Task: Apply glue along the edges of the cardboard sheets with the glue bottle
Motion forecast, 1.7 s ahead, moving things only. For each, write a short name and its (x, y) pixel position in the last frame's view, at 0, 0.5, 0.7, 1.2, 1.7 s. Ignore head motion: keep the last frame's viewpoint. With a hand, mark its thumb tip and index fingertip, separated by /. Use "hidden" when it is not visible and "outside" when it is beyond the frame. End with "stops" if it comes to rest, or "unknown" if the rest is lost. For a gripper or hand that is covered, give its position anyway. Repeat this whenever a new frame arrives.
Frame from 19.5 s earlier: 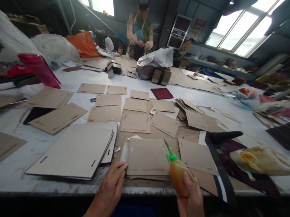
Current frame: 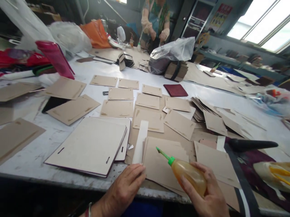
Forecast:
amber glue bottle with green nozzle: (187, 175) (179, 169) (192, 174) (222, 185) (221, 184)
right hand: (186, 176)/(191, 167) (178, 168)/(180, 159) (190, 171)/(193, 163) (220, 183)/(224, 176) (220, 184)/(223, 175)

